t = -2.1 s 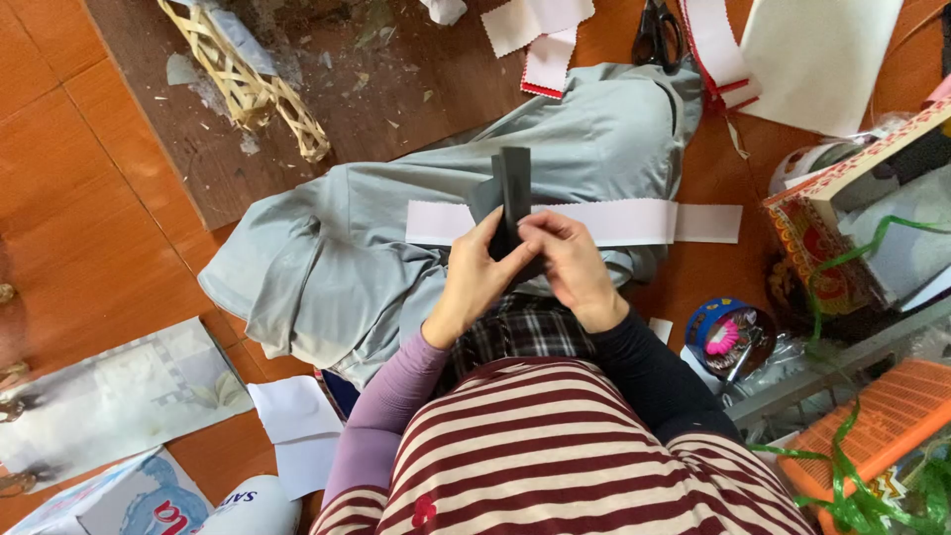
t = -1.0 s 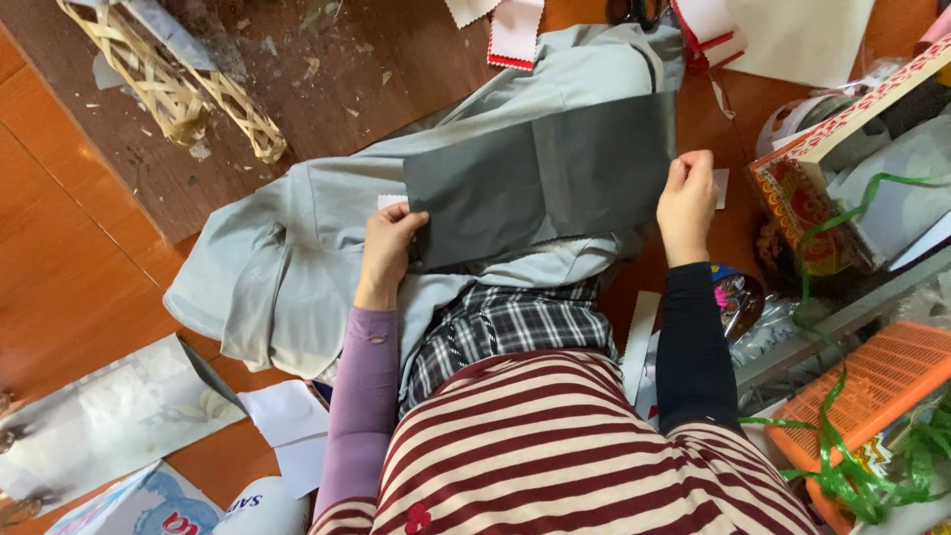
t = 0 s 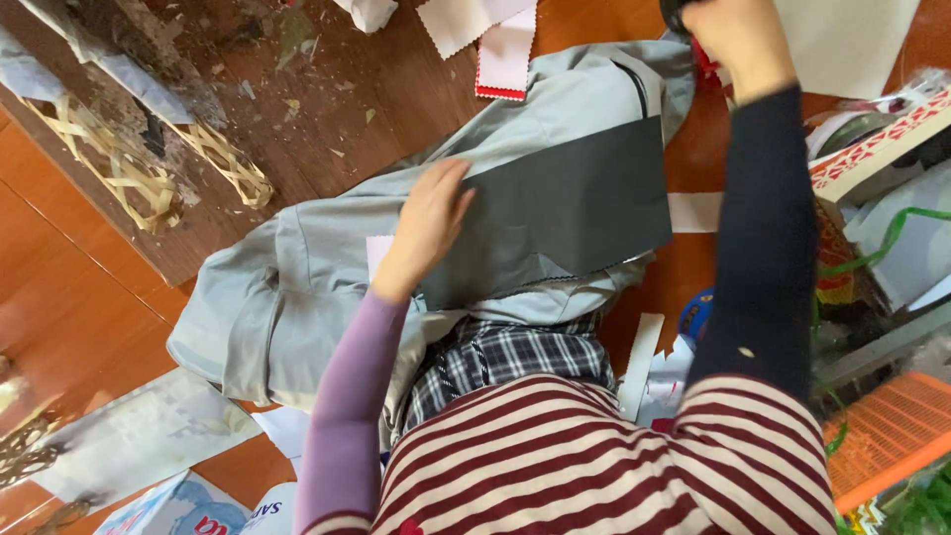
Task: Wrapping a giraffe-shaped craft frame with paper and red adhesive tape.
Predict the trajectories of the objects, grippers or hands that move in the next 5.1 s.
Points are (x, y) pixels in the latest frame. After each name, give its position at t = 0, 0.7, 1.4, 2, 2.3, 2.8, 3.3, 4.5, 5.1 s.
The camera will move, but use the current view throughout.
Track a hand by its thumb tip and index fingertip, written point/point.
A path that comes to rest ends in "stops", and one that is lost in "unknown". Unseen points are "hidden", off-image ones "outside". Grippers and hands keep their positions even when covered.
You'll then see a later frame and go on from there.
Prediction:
black paper sheet: (547, 215) (561, 212) (555, 233) (557, 235) (553, 238) (556, 239) (548, 248) (540, 267) (494, 317)
black-handled scissors: (661, 178) (649, 358) (614, 341) (607, 324) (605, 324) (597, 307) (590, 302) (575, 284) (562, 285)
left hand: (474, 198)/(468, 169) (535, 178)/(538, 166) (539, 187)/(541, 176) (545, 200)/(543, 189) (545, 204)/(541, 193) (542, 216)/(531, 209) (543, 220)/(537, 213) (547, 225)/(533, 233) (518, 246)/(507, 243)

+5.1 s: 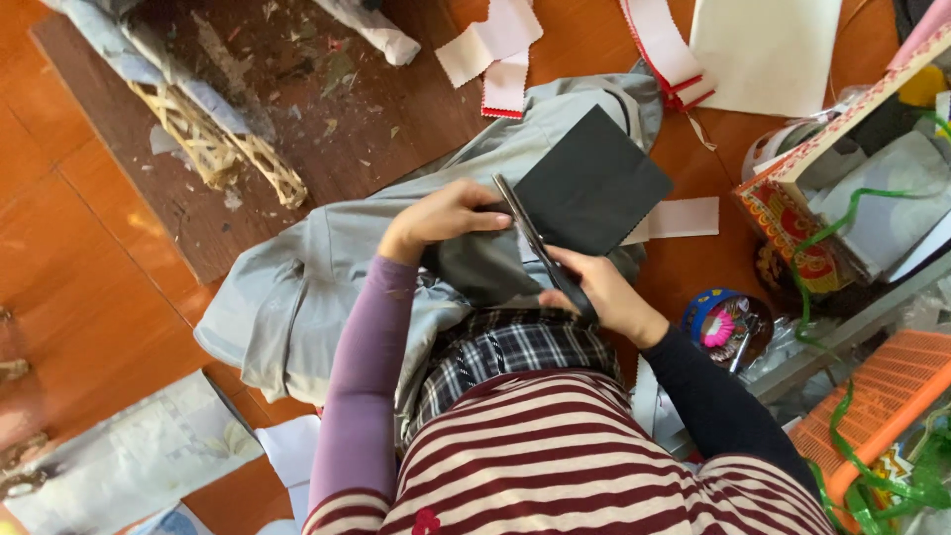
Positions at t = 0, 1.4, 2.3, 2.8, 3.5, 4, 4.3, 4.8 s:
black paper sheet: (483, 265) (628, 166) (768, 140) (697, 158) (727, 133) (412, 196) (360, 243) (285, 230)
black paper square: (591, 181) (621, 185) (663, 179) (688, 176) stops
black-handled scissors: (542, 250) (659, 292) (659, 292) (659, 292) (659, 292) hidden hidden hidden
left hand: (502, 221)/(493, 224) (494, 322)/(502, 297) (486, 324)/(489, 324) (499, 320)/(501, 320) (493, 317)/(499, 316) (402, 229)/(413, 212) (343, 260)/(354, 246) (251, 239)/(276, 219)
right hand: (544, 292)/(543, 245) (680, 182)/(685, 181) (729, 516)/(657, 506) (659, 186)/(688, 162) (722, 172)/(725, 163) (477, 214)/(454, 203) (402, 205)/(392, 187) (289, 175)/(265, 145)

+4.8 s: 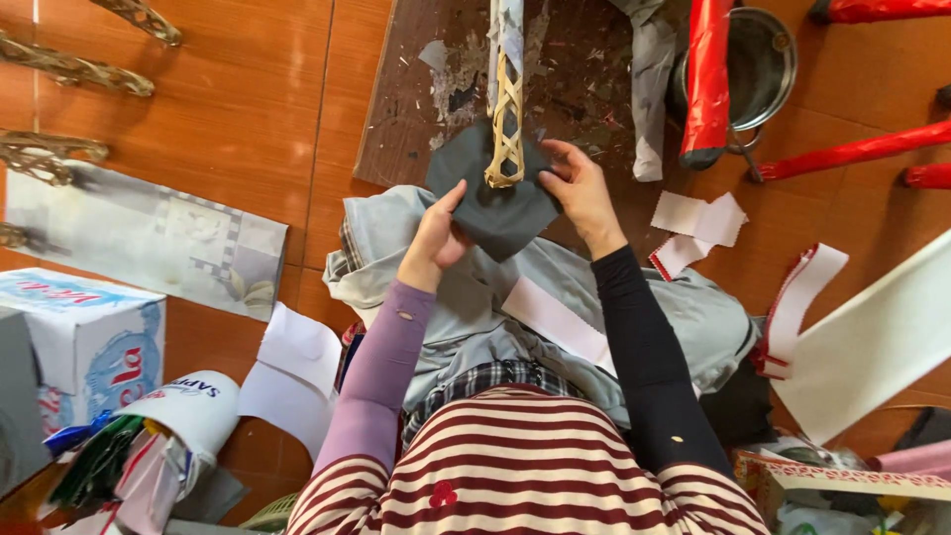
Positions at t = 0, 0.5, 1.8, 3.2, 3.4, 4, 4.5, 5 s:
black paper sheet: (498, 205) (477, 157) (516, 160) (504, 180) (503, 194) (521, 191) (522, 192) (489, 207)
red tape strip with white back: (572, 330) (572, 330) (572, 330) (562, 332) (581, 305) (833, 264) (866, 191) (688, 222)
left hand: (461, 182)/(487, 184) (450, 168)/(489, 169) (519, 140)/(501, 107) (509, 152)/(498, 134) (502, 165)/(494, 145) (506, 179)/(501, 148) (509, 178)/(509, 154) (469, 140)/(460, 127)
right hand: (543, 177)/(548, 141) (520, 181)/(522, 171) (512, 194)/(518, 171) (562, 326)/(563, 296) (588, 298)/(585, 287) (760, 53)/(768, 47) (701, 96)/(704, 64) (568, 198)/(562, 168)

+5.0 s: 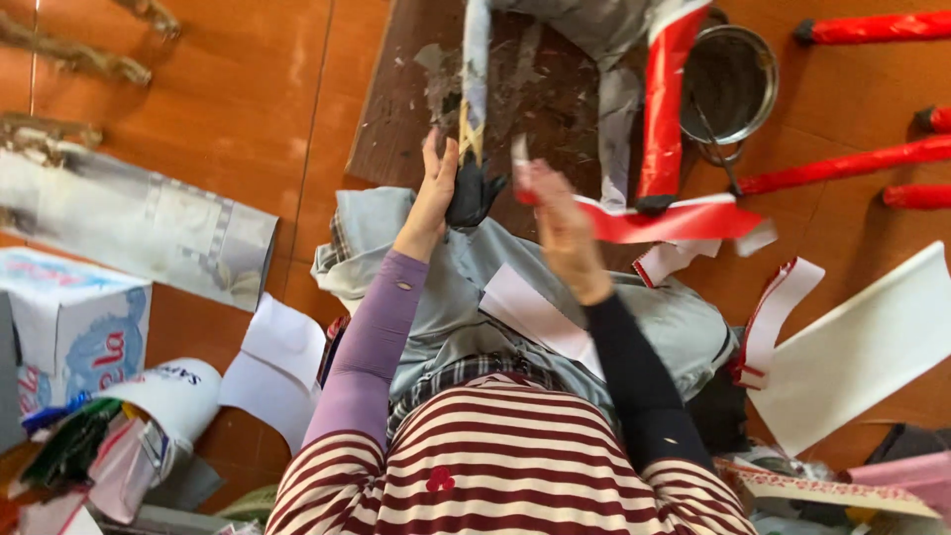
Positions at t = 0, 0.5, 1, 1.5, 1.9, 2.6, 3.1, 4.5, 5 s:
red tape strip with white back: (654, 223) (547, 176) (570, 170) (583, 172) (585, 185) (569, 192) (407, 116) (521, 135) (444, 13)
left hand: (452, 147)/(444, 135) (435, 175)/(439, 174) (428, 172)/(445, 174) (450, 189)/(448, 165) (488, 196)/(470, 174) (468, 182)/(466, 161) (405, 80)/(368, 42) (476, 178)/(439, 127) (494, 53)/(503, 11)
right hand: (545, 203)/(539, 174) (481, 208)/(465, 184) (516, 188)/(516, 179) (518, 183)/(516, 174) (510, 186)/(501, 179) (463, 151)/(455, 160) (458, 164)/(480, 134) (464, 131)/(457, 130) (459, 131)/(485, 107)

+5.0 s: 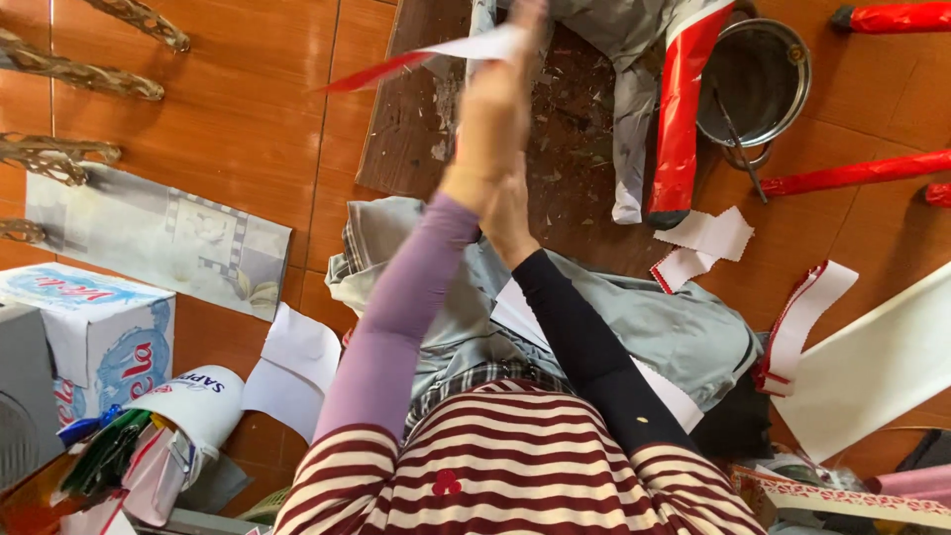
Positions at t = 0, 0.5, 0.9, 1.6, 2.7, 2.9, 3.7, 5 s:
red tape strip with white back: (453, 52) (475, 139) (525, 161) (423, 132) (458, 166) (447, 147) (492, 101) (482, 170)
left hand: (508, 78)/(516, 37) (474, 163)/(451, 128) (481, 173)/(447, 134) (439, 114)/(387, 70) (485, 174)/(446, 115) (444, 131)/(380, 77) (482, 117)/(458, 81) (495, 57)/(498, 33)
right hand: (472, 159)/(499, 131) (504, 162)/(495, 158) (527, 173)/(514, 190) (468, 141)/(467, 131) (456, 113)/(455, 118) (456, 111)/(449, 116) (496, 119)/(488, 132) (750, 208)/(757, 176)

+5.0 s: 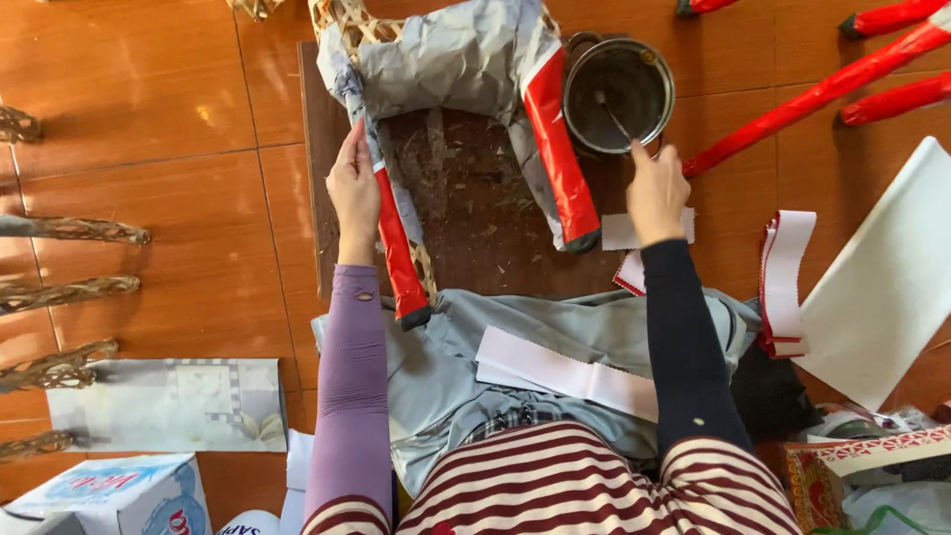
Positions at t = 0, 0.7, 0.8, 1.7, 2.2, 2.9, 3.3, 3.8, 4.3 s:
black paper sheet: (416, 317) (416, 317) (416, 317) (416, 317) (416, 317) (416, 317) (416, 317) (416, 317) (485, 314)
red tape strip with white back: (394, 230) (398, 232) (406, 234) (403, 239) (395, 221) (396, 218) (398, 221) (408, 228) (412, 178)
giraffe-shaped bamboo and paper frame: (443, 62) (443, 62) (443, 62) (443, 62) (443, 62) (443, 62) (418, 58) (435, 72) (405, 84)
thin glue brush: (621, 126) (590, 118) (548, 124) (627, 116) (647, 143) stops
left hand: (362, 140)/(359, 120) (345, 152)/(348, 132) (341, 157)/(344, 134) (350, 169)/(340, 136) (314, 140)/(357, 127) (371, 159)/(351, 152) (383, 193)/(332, 174) (363, 260)/(354, 246) (328, 315)/(355, 276)
right hand: (646, 170)/(638, 142) (611, 165)/(597, 165) (571, 163)/(556, 150) (618, 166)/(625, 144) (385, 182)/(388, 198) (391, 149)/(400, 137) (346, 138)/(346, 142) (394, 244)/(399, 220) (492, 282)/(429, 236)

